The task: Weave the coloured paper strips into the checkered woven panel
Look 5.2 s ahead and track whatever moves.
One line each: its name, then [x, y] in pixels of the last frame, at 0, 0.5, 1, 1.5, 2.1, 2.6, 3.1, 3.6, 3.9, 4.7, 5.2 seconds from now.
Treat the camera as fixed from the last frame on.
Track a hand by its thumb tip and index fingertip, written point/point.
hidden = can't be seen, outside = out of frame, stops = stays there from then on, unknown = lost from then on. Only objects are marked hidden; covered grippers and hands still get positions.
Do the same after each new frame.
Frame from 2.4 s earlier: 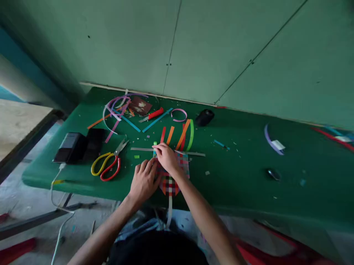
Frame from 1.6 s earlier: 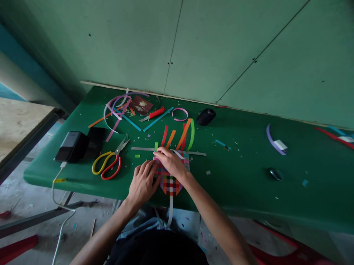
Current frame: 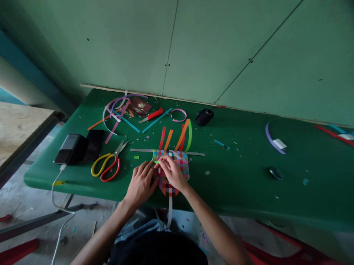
left hand: [157, 176]/[158, 166] [157, 176]/[157, 169] [156, 176]/[159, 166] [157, 176]/[158, 166] [157, 176]/[158, 171] [156, 176]/[157, 172] [156, 176]/[157, 173] [156, 176]/[157, 171] stops
right hand: [160, 161]/[158, 163] [151, 162]/[154, 161] [154, 154]/[151, 153] [155, 154]/[151, 151] [155, 161]/[154, 161] [154, 162]/[153, 162] [154, 165]/[151, 162] [155, 165]/[152, 164] [154, 167]/[153, 165] [157, 165]/[154, 168] [163, 159]/[162, 159]

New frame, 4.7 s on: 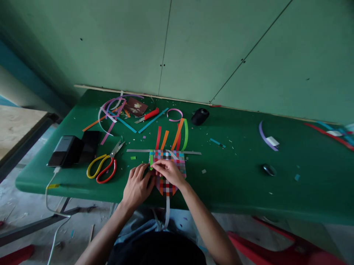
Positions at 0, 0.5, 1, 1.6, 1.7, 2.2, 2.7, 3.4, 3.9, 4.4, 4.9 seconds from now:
left hand: [152, 177]/[154, 171] [152, 177]/[155, 169] [152, 177]/[155, 169] [152, 177]/[155, 169] [152, 177]/[154, 171] [151, 176]/[154, 172] [151, 176]/[153, 172] [152, 176]/[155, 167] [152, 174]/[155, 165] [152, 171]/[154, 160] [151, 150]/[150, 150]
right hand: [153, 165]/[151, 168] [160, 158]/[158, 158] [162, 154]/[160, 158] [155, 163]/[155, 164] [151, 166]/[152, 166] [151, 164]/[149, 164] [151, 163]/[147, 164] [151, 158]/[152, 157] [152, 156]/[152, 152] [156, 162]/[149, 156] [154, 162]/[150, 158]

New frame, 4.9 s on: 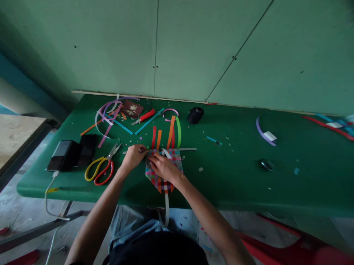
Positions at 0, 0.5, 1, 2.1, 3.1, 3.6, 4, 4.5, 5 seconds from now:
right hand: [151, 162]/[146, 158] [151, 162]/[146, 157] [151, 163]/[145, 159] [149, 159]/[147, 155] [153, 155]/[152, 155] [154, 154]/[152, 154] [153, 154]/[152, 155] [152, 156]/[150, 156] [151, 157]/[150, 159]

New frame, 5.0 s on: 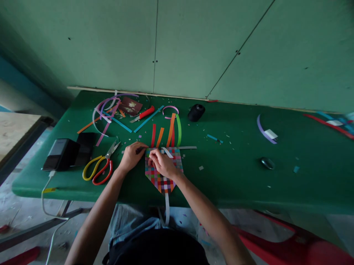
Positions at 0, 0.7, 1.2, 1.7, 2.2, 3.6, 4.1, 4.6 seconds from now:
right hand: [151, 156]/[149, 158] [148, 161]/[147, 163] [151, 165]/[148, 166] [147, 169]/[145, 172] [146, 168]/[144, 169] [146, 162]/[146, 157] [154, 152]/[150, 157] [155, 175]/[149, 167]

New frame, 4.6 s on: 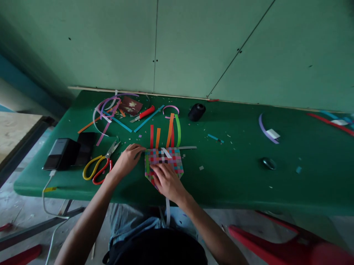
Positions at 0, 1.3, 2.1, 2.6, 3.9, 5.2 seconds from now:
left hand: [141, 152]/[148, 149] [146, 154]/[151, 155] [147, 153]/[151, 154] [147, 152]/[152, 152] [144, 151]/[152, 148] [149, 152]/[150, 148]
right hand: [154, 175]/[149, 167] [151, 180]/[148, 169] [145, 182]/[147, 163] [145, 180]/[148, 160] [147, 175]/[149, 162] [155, 181]/[150, 167]

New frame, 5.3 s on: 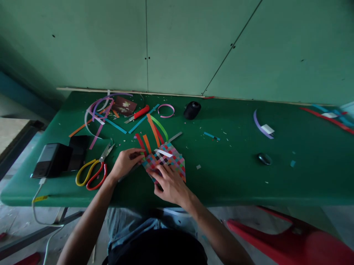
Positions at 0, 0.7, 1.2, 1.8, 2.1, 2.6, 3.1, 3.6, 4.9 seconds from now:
checkered woven paper panel: [167, 165] [169, 168] [167, 164] [159, 171] [159, 171] [159, 172] [160, 175] [162, 175] [180, 166]
left hand: [145, 156]/[146, 151] [143, 169]/[145, 160] [103, 166]/[111, 163] [139, 170]/[140, 161] [139, 170]/[140, 161] [138, 167]/[142, 166] [139, 169]/[142, 173] [140, 168]/[146, 171] [159, 189]/[150, 157]
right hand: [157, 183]/[149, 170] [151, 181]/[153, 169] [173, 170]/[169, 173] [189, 160]/[183, 170] [189, 161]/[181, 170] [184, 160]/[180, 171] [184, 161]/[180, 172] [185, 162]/[181, 171] [186, 186]/[184, 175]

